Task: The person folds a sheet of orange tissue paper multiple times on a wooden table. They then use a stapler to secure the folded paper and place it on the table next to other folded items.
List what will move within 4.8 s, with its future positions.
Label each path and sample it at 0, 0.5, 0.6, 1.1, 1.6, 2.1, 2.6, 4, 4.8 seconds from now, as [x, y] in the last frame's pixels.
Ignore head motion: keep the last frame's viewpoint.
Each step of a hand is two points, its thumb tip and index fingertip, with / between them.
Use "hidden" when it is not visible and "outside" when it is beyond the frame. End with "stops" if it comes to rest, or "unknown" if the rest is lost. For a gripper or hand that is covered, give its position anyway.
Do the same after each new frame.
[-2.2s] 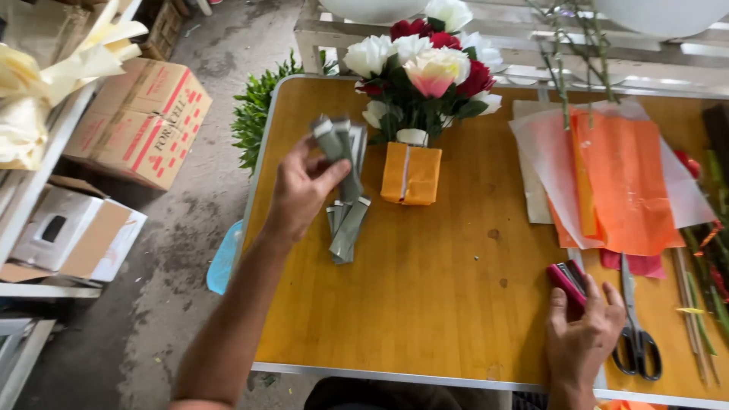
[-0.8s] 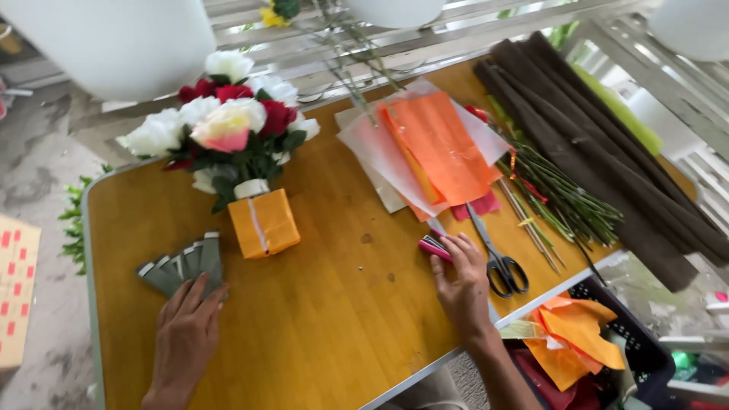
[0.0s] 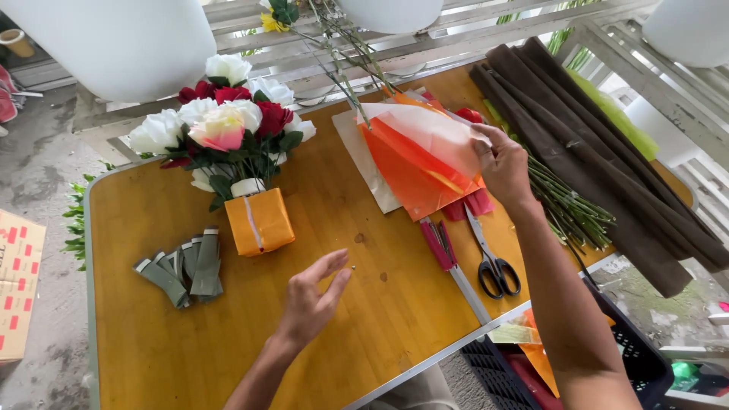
folded orange tissue sheet: [432, 144] [431, 140] [424, 143] [441, 100] [423, 125] [423, 125] hidden [461, 152] [582, 107]
translucent white paper sheet: [431, 134] [382, 154] [373, 156] [388, 161] [382, 145] [394, 137] hidden [389, 153] [384, 164]
cream paper sheet: [364, 162] [364, 162] [364, 162] [364, 162] [364, 162] [364, 157] [440, 110] [352, 159] [352, 159]
deep orange tissue sheet: [410, 177] [421, 204] [421, 204] [421, 204] [421, 204] [407, 174] [474, 163] [363, 138] [363, 138]
left hand: [349, 274]/[346, 253] [400, 181]/[395, 186] [402, 195]/[396, 191] [394, 196]/[391, 190] [392, 171]/[401, 165] [377, 168]/[380, 162] [349, 161]/[363, 155] [407, 199]/[380, 161] [439, 214]/[434, 197]
right hand: [474, 142]/[471, 128] [428, 197]/[420, 180] [439, 190]/[440, 166] [472, 131]/[475, 117] [423, 200]/[409, 170] [449, 174]/[418, 160] [475, 135]/[476, 135] [503, 188]/[505, 179] [665, 142]/[669, 130]

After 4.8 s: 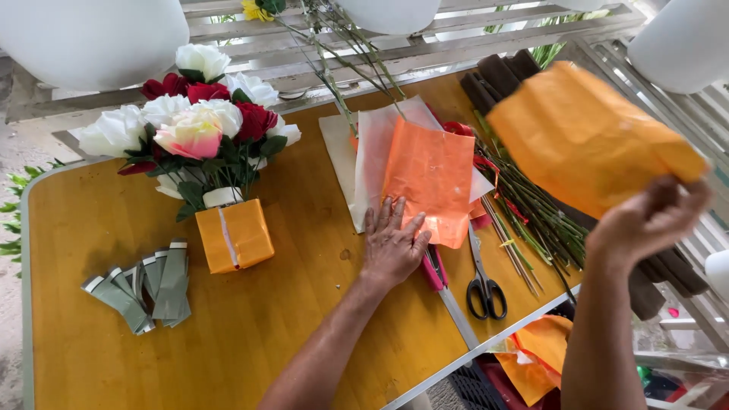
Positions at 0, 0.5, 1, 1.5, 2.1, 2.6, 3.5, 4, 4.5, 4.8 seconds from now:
folded orange tissue sheet: [590, 137] [433, 289] [281, 331] [278, 384] [268, 338] [260, 336] [268, 325] stops
left hand: [430, 233]/[424, 213] [391, 312]/[360, 239] [257, 335]/[268, 329] [195, 352]/[229, 348] [253, 391]/[247, 374] [247, 386]/[209, 352] [240, 379]/[241, 359] [227, 376]/[239, 351] [256, 366]/[267, 350] [284, 362]/[291, 330]
right hand: [667, 177]/[673, 166] [389, 352]/[373, 337] [353, 334]/[349, 311] [344, 327]/[346, 303] [346, 349]/[341, 345] [330, 351]/[332, 332] [332, 343]/[330, 334] [329, 341]/[329, 335] [328, 342]/[327, 335] [330, 343]/[334, 330]

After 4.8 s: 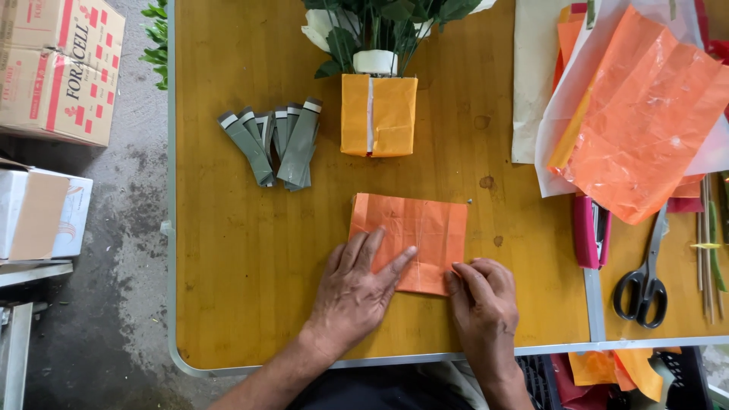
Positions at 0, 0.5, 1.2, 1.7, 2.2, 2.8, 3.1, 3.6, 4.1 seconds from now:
folded orange tissue sheet: [409, 243] [412, 241] [413, 245] [410, 247] [412, 247] [418, 257] [421, 257] [423, 249] [426, 248]
bundle of grey-green folded strips: [249, 146] [249, 146] [249, 146] [249, 146] [249, 146] [274, 217] [292, 237] [248, 161] [247, 166]
bundle of grey-green folded strips: [297, 145] [297, 145] [297, 145] [297, 145] [297, 145] [320, 220] [336, 240] [295, 168] [296, 165]
left hand: [398, 276]/[416, 248] [389, 280]/[400, 238] [384, 301]/[403, 284] [373, 269]/[337, 219] [359, 265]/[345, 220] [320, 263]/[318, 235] [348, 285]/[338, 252] [298, 203]/[294, 177] [385, 266]/[393, 259]
right hand: [450, 276]/[457, 265] [441, 320]/[411, 286] [425, 313]/[417, 294] [409, 299]/[410, 290] [389, 304]/[395, 281] [383, 297]/[398, 301] [377, 285]/[363, 260] [400, 289]/[375, 272] [403, 292]/[388, 277]

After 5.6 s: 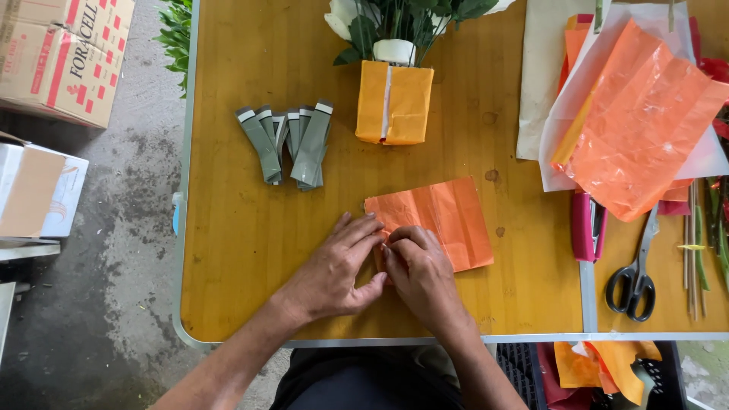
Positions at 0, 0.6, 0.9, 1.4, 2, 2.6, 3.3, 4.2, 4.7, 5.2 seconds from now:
folded orange tissue sheet: [431, 225] [430, 227] [432, 227] [429, 230] [428, 232] [427, 233] [427, 232] [399, 235] stops
left hand: [387, 280]/[383, 242] [385, 283]/[380, 242] [382, 286]/[382, 236] [385, 283]/[383, 234] [390, 283]/[383, 230] [388, 283]/[386, 233] [387, 276]/[388, 231] [378, 261]/[383, 253] [377, 249]/[376, 204] [386, 224]/[367, 197]
right hand: [386, 251]/[388, 254] [387, 261]/[386, 249] [383, 256]/[383, 250] [400, 262]/[400, 263] [682, 324]/[689, 325] [667, 326]/[683, 320] [453, 260]/[498, 220] [412, 273]/[405, 270] [424, 269]/[414, 259] [414, 273]/[406, 262]

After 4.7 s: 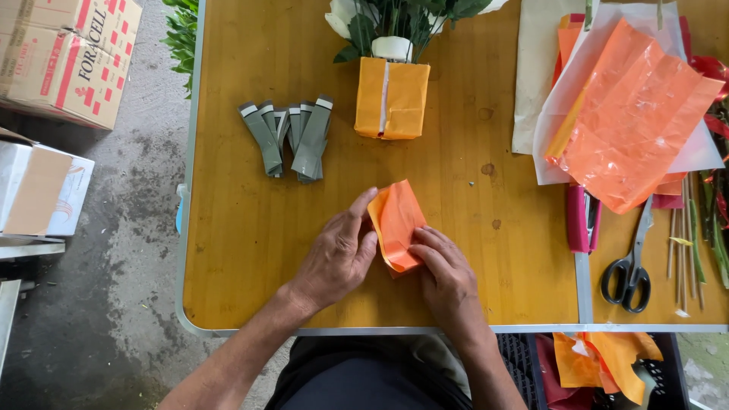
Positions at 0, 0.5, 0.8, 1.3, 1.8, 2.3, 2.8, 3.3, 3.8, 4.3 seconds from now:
folded orange tissue sheet: [399, 225] [394, 228] [400, 225] [401, 228] [401, 227] [396, 206] [407, 230] [408, 231] [402, 223] [402, 220]
left hand: [375, 237]/[374, 191] [384, 212]/[366, 187] [377, 196]/[375, 186] [378, 197]/[378, 192] [372, 202]/[377, 194] [422, 255]/[435, 225] [408, 271]/[406, 179] [408, 266]/[415, 195] [403, 243]/[402, 226] [391, 258]/[393, 221]
right hand: [421, 257]/[411, 247] [412, 262]/[404, 251] [421, 257]/[409, 254] [412, 277]/[408, 261] [412, 278]/[410, 267] [408, 268]/[414, 267] [420, 291]/[417, 273] [421, 288]/[419, 273] [357, 377]/[351, 378] [387, 407]/outside

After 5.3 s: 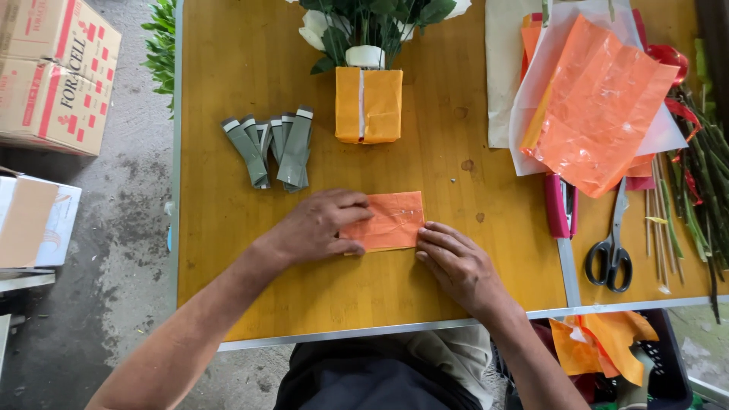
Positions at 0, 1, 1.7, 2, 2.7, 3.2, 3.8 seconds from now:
folded orange tissue sheet: [385, 221] [407, 239] [391, 244] [390, 245] [392, 246] [391, 249] [389, 240]
left hand: [369, 253]/[370, 218] [364, 167]/[378, 169] [351, 235]/[361, 238] [356, 259]/[361, 253] [360, 227]/[364, 215] [354, 250]/[354, 230] [352, 232]/[342, 223]
right hand: [419, 254]/[418, 247] [411, 261]/[405, 255] [381, 275]/[390, 259] [380, 273]/[389, 250] [406, 239]/[410, 229] [424, 254]/[413, 239] [414, 234]/[422, 209]

